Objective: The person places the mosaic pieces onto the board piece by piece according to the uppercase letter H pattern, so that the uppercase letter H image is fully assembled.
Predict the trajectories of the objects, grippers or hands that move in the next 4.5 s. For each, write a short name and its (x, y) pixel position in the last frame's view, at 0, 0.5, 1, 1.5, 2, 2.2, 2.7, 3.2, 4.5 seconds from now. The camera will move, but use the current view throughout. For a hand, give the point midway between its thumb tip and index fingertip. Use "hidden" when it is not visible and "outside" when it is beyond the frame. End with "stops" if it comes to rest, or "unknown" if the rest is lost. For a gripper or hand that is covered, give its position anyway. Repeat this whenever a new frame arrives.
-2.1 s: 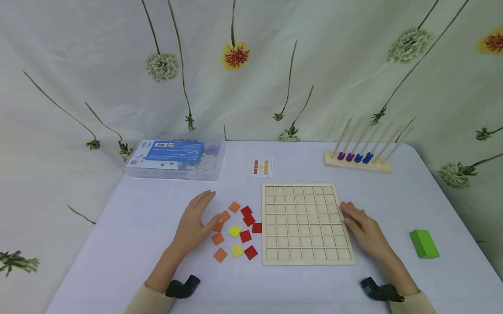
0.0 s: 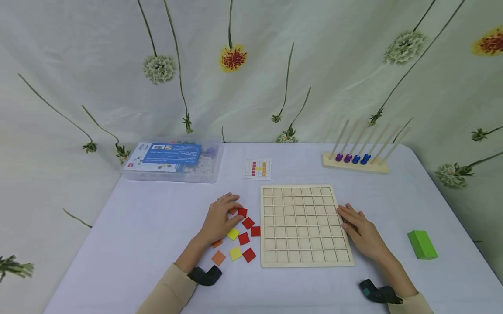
red square tile: (242, 212) (254, 194) (289, 196) (288, 200) stops
left hand: (234, 212) (246, 195) (279, 195) (279, 198) (276, 196) (266, 192) (235, 211) (236, 218) (237, 221)

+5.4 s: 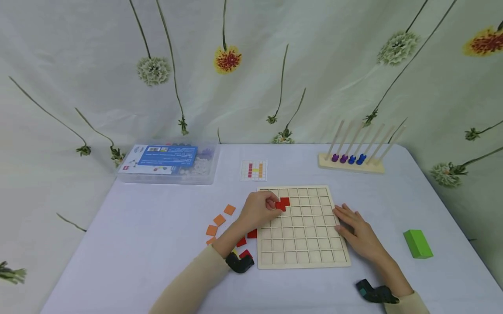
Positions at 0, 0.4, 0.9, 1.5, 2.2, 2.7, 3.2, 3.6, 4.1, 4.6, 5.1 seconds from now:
red square tile: (252, 234) (252, 234) (252, 234) (252, 234) (252, 234) (252, 234) (252, 233) (251, 231) (252, 219) (280, 215) (287, 220)
left hand: (269, 207) (275, 210) (275, 211) (256, 205) (241, 228) (242, 232) (242, 233) (241, 231) (243, 221) (269, 216) (277, 220)

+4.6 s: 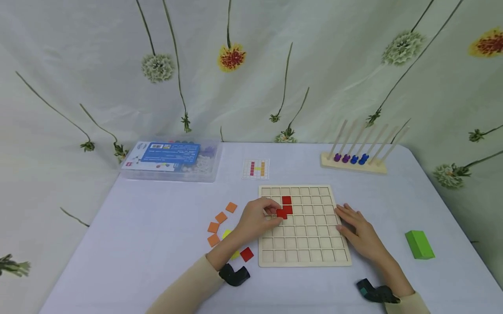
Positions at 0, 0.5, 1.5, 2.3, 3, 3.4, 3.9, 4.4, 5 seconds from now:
red square tile: (240, 236) (240, 236) (240, 236) (240, 236) (240, 236) (242, 235) (240, 233) (252, 224) (279, 224)
left hand: (271, 214) (279, 218) (249, 211) (230, 233) (231, 238) (230, 238) (229, 234) (241, 226) (268, 225)

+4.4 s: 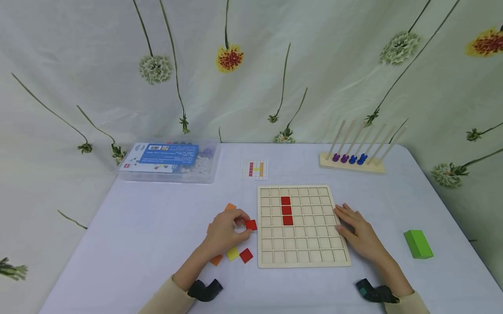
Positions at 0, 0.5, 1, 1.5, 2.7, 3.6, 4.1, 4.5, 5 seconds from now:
red square tile: (251, 225) (278, 224) (289, 230) stops
red square tile: (246, 256) (246, 256) (246, 256) (246, 256) (246, 256) (247, 253) (247, 252) (247, 247) (276, 235)
left hand: (240, 227) (267, 225) (278, 230) (278, 231) (235, 253) (235, 256) (235, 254) (234, 248) (264, 236)

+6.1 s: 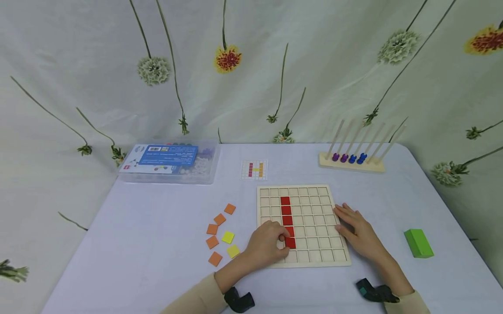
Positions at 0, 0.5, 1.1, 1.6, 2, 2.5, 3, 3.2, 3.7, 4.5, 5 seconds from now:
yellow square tile: (228, 237) (228, 237) (228, 237) (228, 237) (228, 237) (228, 237) (229, 236) (228, 236) (228, 232) (294, 219) (299, 220)
left hand: (278, 243) (262, 227) (218, 205) (214, 215) (215, 225) (220, 235) (220, 236) (219, 236) (219, 233) (284, 219) (289, 221)

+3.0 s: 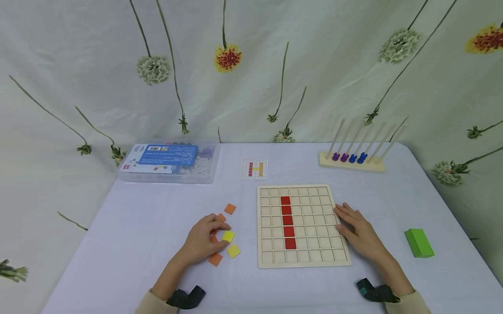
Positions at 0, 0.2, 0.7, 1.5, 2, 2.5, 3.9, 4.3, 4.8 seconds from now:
yellow square tile: (229, 236) (229, 236) (228, 232) (294, 219) (300, 220) stops
left hand: (220, 236) (219, 236) (219, 233) (285, 219) (289, 221) (289, 219) (221, 250) stops

